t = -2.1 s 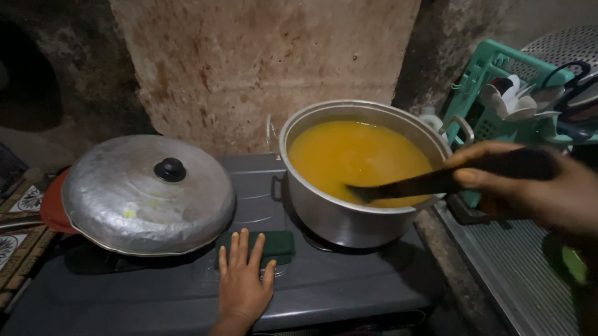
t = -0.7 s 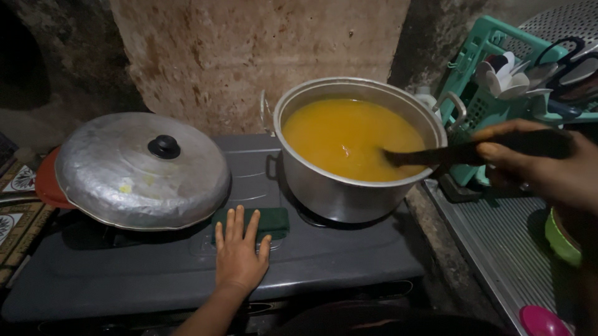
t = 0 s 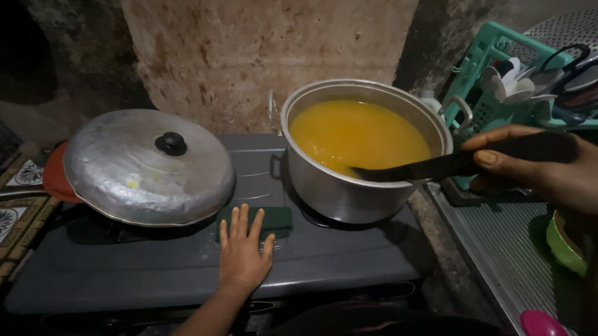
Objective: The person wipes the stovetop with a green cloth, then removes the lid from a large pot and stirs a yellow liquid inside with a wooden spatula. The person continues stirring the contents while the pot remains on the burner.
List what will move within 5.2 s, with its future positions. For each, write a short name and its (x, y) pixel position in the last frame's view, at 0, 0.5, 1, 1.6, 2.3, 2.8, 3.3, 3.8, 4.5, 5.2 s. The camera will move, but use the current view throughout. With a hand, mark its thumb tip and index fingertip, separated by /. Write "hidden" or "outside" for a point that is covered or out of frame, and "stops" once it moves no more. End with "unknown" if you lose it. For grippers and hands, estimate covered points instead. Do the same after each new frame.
dark wooden spatula: (447, 166) (447, 165) (447, 166) (405, 157) (438, 141) (441, 151) (410, 157) (383, 155) (410, 133) (463, 147)
left hand: (272, 236)/(259, 210) (272, 236)/(260, 208) (273, 236)/(261, 208) (285, 246)/(277, 210) (281, 243)/(273, 211) stops
right hand: (477, 156)/(471, 154) (479, 155)/(473, 154) (475, 154)/(475, 156) (419, 155)/(416, 147) (451, 140)/(453, 129) (454, 155)/(453, 149) (421, 161)/(420, 156) (394, 150)/(392, 152) (422, 134)/(420, 126) (475, 145)/(475, 139)

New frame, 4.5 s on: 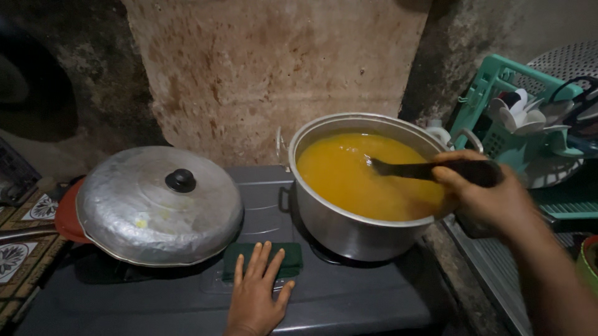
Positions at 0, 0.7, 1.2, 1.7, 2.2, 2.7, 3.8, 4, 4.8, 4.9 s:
dark wooden spatula: (425, 171) (481, 185) (460, 197) (418, 195) (435, 173) (482, 180) (390, 187) (395, 177) (481, 181) (481, 185)
right hand: (438, 173)/(435, 164) (494, 183)/(494, 177) (473, 191)/(471, 190) (438, 195)/(435, 187) (444, 171)/(444, 164) (494, 178)/(495, 171) (400, 190)/(396, 182) (405, 181)/(402, 169) (494, 181)/(492, 175) (497, 182)/(495, 176)

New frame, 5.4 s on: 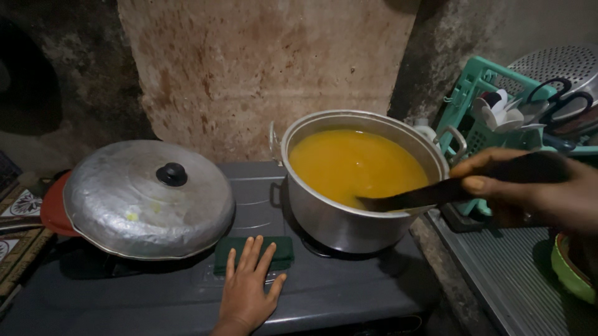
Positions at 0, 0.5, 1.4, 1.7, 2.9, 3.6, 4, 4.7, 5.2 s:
dark wooden spatula: (445, 191) (387, 182) (458, 175) (461, 182) (423, 176) (455, 180) (452, 191) (377, 178) (421, 168)
right hand: (466, 179)/(464, 179) (399, 182)/(397, 177) (472, 172)/(471, 169) (473, 180)/(475, 177) (437, 176)/(436, 171) (470, 183)/(464, 176) (472, 183)/(472, 182) (386, 179)/(385, 170) (440, 173)/(435, 160)

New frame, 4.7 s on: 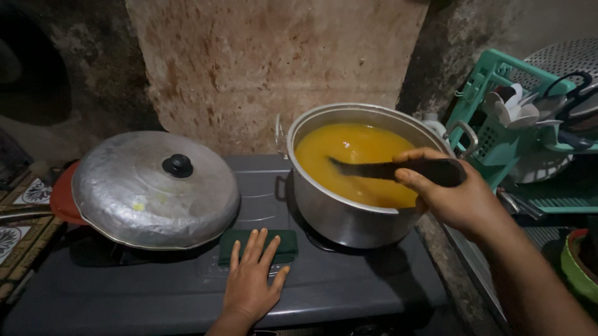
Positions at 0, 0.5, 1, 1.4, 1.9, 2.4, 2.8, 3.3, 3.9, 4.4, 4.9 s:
dark wooden spatula: (387, 171) (432, 163) (466, 176) (441, 185) (421, 184) (437, 170) (442, 169) (428, 171) (394, 174) (384, 172) (411, 159)
right hand: (397, 173)/(395, 163) (452, 168)/(447, 154) (479, 170)/(480, 169) (457, 180)/(456, 177) (439, 180)/(438, 175) (452, 169)/(452, 166) (452, 171)/(453, 164) (434, 172)/(434, 168) (397, 174)/(398, 170) (392, 170)/(392, 166) (422, 163)/(420, 152)

